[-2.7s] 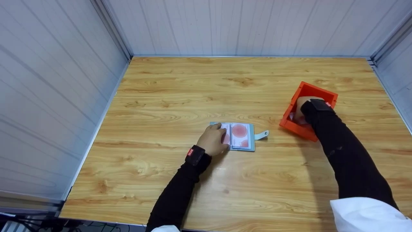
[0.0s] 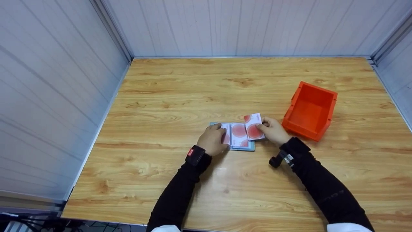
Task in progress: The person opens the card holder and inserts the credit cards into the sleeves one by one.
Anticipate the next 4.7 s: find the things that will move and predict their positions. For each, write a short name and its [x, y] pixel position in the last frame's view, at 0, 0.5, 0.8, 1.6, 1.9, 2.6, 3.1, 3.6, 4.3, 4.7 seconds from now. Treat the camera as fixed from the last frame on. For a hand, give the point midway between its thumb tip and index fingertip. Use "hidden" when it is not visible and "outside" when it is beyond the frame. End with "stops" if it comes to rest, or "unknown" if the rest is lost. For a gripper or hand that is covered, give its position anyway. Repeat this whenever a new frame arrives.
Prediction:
white and red credit card: hidden [256, 126] [256, 126] [258, 127] [258, 127] [250, 126] [241, 134] [235, 134] [230, 134] hidden

